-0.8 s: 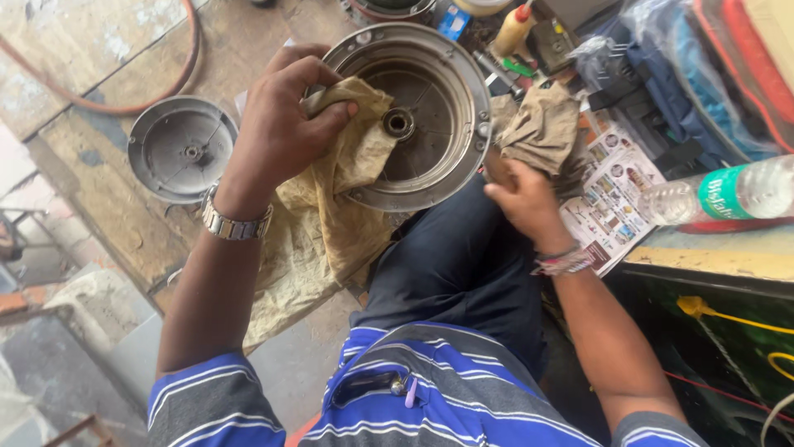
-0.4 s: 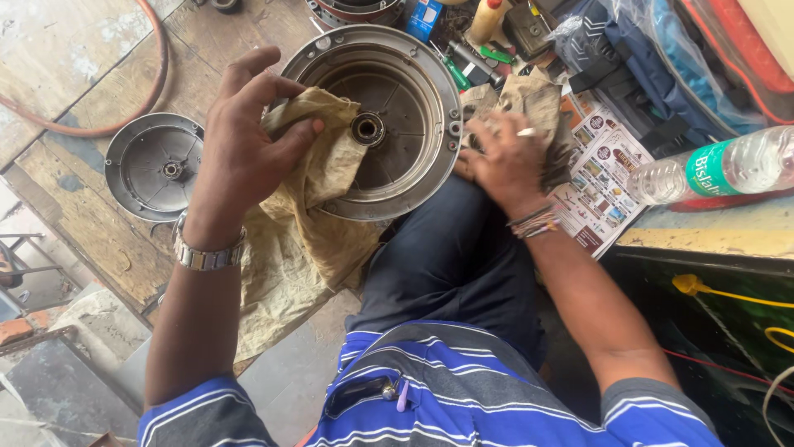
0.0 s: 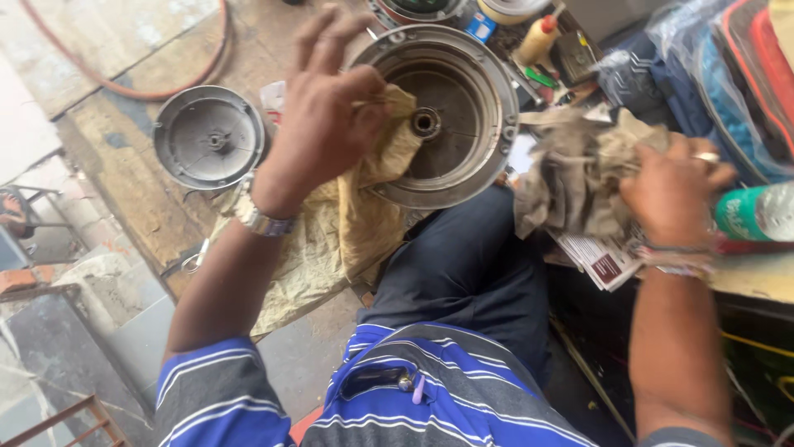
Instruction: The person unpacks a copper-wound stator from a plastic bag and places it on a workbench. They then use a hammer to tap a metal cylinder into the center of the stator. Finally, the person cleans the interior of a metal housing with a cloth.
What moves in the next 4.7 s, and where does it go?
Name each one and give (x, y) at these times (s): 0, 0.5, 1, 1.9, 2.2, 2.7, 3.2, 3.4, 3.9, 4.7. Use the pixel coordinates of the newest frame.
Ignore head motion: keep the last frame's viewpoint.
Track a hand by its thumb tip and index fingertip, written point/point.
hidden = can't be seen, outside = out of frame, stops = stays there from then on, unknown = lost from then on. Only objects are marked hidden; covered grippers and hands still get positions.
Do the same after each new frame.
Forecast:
yellowish cleaning cloth: (354, 205) (342, 227) (353, 214) (303, 246) (384, 303) (421, 275) (387, 255) (380, 259) (533, 220) (536, 223)
brown rag: (583, 174) (605, 180) stops
wooden-handled hammer: hidden hidden hidden hidden hidden hidden hidden hidden (580, 198) (640, 260)
left hand: (390, 106)/(378, 95) (410, 106)/(392, 109) (373, 119)/(349, 119) (281, 236)/(294, 232) (344, 278)/(339, 244) (400, 281)/(419, 269) (369, 250)/(373, 232) (358, 259)/(365, 241) (524, 217)/(547, 176) (524, 206)/(534, 179)
right hand: (631, 176)/(637, 141) (431, 60)/(463, 6) (441, 61)/(471, 27) (432, 233)/(438, 206) (377, 268)/(347, 237) (431, 311)/(411, 276) (471, 167)/(485, 155) (459, 169)/(468, 158) (570, 215)/(593, 206) (646, 263)/(610, 271)

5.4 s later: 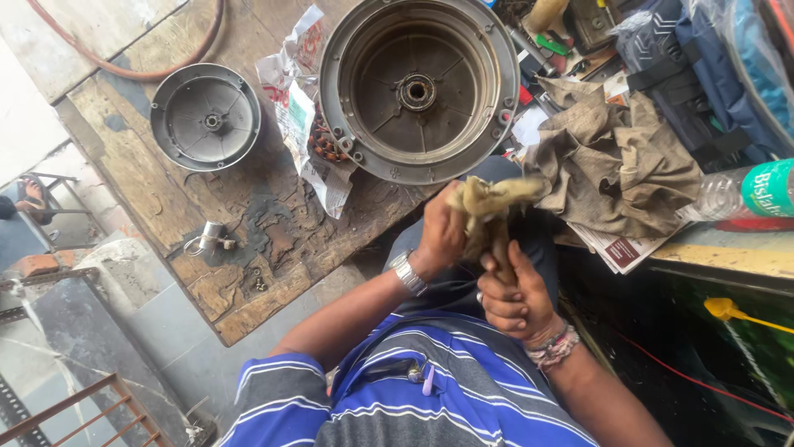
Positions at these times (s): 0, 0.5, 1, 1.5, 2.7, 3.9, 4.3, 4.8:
yellowish cleaning cloth: (486, 206) (461, 214) (323, 201) (259, 163) stops
deep round metal housing: (418, 88) (418, 88) (418, 88) (418, 88) (265, 215) stops
wooden-handled hammer: (500, 238) (484, 242) (461, 224) (585, 140) (582, 149) stops
flanged metal pipe stand: hidden hidden hidden hidden (424, 121) outside outside outside
small metal cylinder: hidden hidden hidden hidden (393, 92) (393, 92) (397, 85) (388, 53)
left hand: (463, 200)/(476, 198) (440, 224)/(447, 201) (307, 204)/(319, 202) (299, 153)/(304, 123) (272, 170)/(259, 155) (414, 199)/(401, 179) (408, 194)/(400, 175) (405, 190)/(396, 172)
right hand: (519, 241)/(494, 264) (487, 250)/(461, 251) (474, 248)/(470, 244) (586, 167)/(607, 152) (397, 150)/(406, 122) (344, 3)/outside (382, 102)/(387, 62) (426, 128)/(426, 111)

